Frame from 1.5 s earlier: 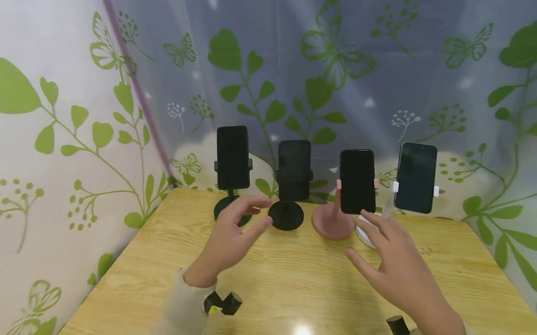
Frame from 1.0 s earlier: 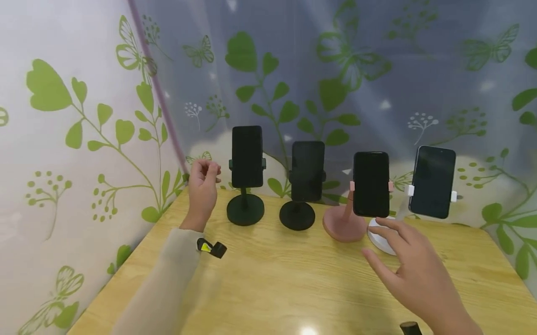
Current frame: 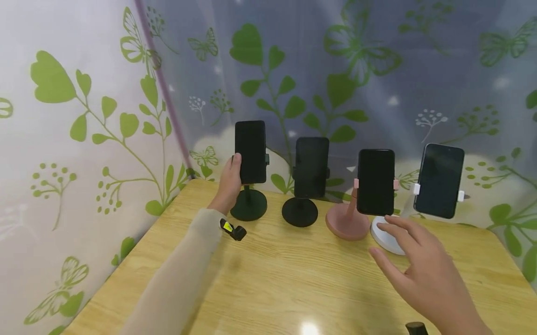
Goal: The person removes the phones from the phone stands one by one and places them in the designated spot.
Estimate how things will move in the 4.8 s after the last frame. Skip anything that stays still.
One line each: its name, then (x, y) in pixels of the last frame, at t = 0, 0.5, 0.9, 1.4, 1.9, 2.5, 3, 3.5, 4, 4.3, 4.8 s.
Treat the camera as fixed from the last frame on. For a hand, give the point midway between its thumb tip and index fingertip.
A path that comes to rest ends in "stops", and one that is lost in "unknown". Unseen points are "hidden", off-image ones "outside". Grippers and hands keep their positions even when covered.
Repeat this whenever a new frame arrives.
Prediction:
dark green phone stand: (248, 196) (249, 196) (251, 196) (254, 199) (249, 226) (304, 298) (308, 294) (316, 299) (320, 308) (319, 308) (306, 283)
large black smartphone: (250, 152) (250, 152) (251, 152) (250, 154) (234, 170) (314, 233) (348, 252) (342, 254) (338, 254) (337, 253) (337, 241)
left hand: (240, 154) (241, 154) (243, 155) (238, 160) (219, 177) (287, 228) (315, 236) (311, 237) stops
right hand: (368, 235) (371, 234) (370, 234) (373, 234) (374, 232) (366, 242) (367, 260) (355, 288) (351, 285) (350, 287) (345, 260)

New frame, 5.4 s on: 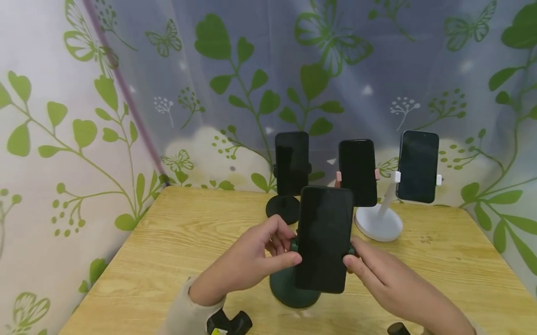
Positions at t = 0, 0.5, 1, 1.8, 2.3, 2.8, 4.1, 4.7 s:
left hand: (295, 244) (296, 243) (297, 244) (296, 247) (299, 246) (312, 240) stops
right hand: (341, 242) (340, 249) (341, 201) (300, 196) (303, 199) (303, 199) (302, 195) (297, 196)

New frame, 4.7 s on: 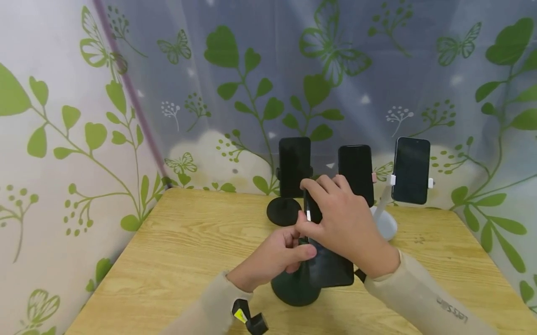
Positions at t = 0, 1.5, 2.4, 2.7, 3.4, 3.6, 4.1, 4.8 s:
large black smartphone: (329, 236) (329, 239) (328, 243) (327, 243) (326, 245) (326, 247) (329, 248) (380, 280)
left hand: (314, 238) (314, 243) (313, 250) (309, 249) (307, 246) (307, 246) (303, 239) (315, 245)
right hand: (301, 197) (300, 203) (298, 204) (299, 203) (294, 205) (293, 208) (298, 210) (357, 235)

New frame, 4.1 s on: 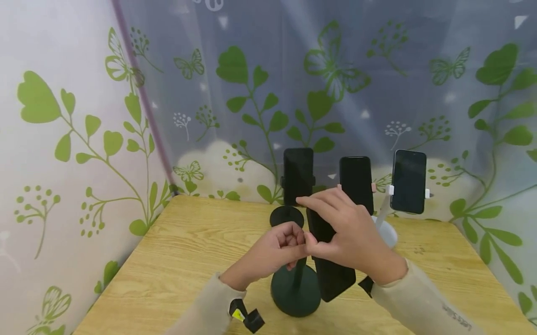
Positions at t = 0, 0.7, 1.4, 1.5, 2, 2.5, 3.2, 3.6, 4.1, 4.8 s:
large black smartphone: (331, 249) (381, 281) (412, 295) (413, 295) (410, 296) (408, 301) (402, 305) (401, 305) (401, 304) (393, 291)
left hand: (306, 242) (317, 248) (319, 247) (317, 246) (313, 242) stops
right hand: (301, 213) (357, 238) (385, 258) (385, 258) (379, 258) (375, 263) (368, 272) (365, 273) (365, 274) (365, 237)

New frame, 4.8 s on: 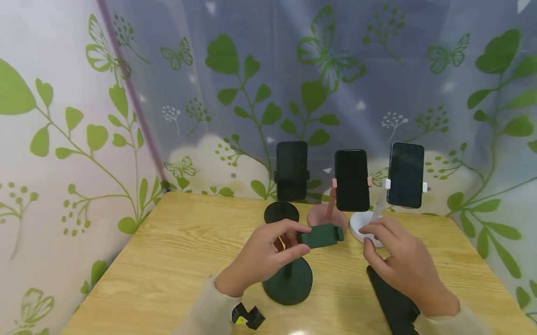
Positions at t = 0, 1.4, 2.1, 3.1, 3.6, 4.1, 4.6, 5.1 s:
dark green phone stand: (288, 269) (288, 274) (280, 262) (233, 219) (226, 206) (224, 203) stops
left hand: (309, 237) (307, 244) (286, 219) (230, 181) (223, 177) (217, 176) (218, 174) (275, 205)
right hand: (360, 234) (340, 222) (345, 219) (343, 220) (344, 220) (345, 221) (347, 219) (349, 218)

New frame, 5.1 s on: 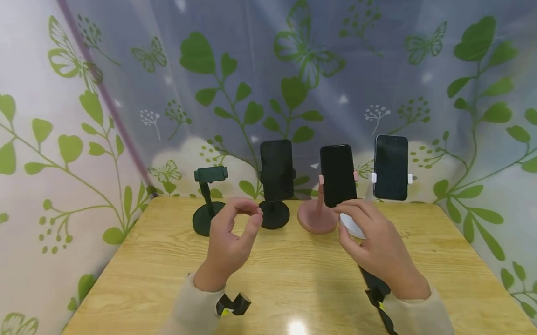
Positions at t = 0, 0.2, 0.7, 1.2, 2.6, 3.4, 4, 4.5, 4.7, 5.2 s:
black phone stand: (274, 209) (274, 209) (274, 209) (274, 209) (274, 209) (278, 216) (275, 249) (282, 273) (287, 279) (295, 287)
black smartphone with rounded corners: (277, 170) (277, 170) (277, 170) (277, 170) (277, 170) (280, 177) (283, 195) (297, 217) (306, 226) (315, 242)
left hand: (260, 209) (267, 213) (275, 219) (276, 222) (251, 171) (270, 177) (271, 196) (283, 214) (290, 223) (303, 239)
right hand: (335, 216) (333, 217) (328, 218) (323, 222) (327, 225) (330, 228) (331, 228) (334, 234) (336, 237) (342, 243)

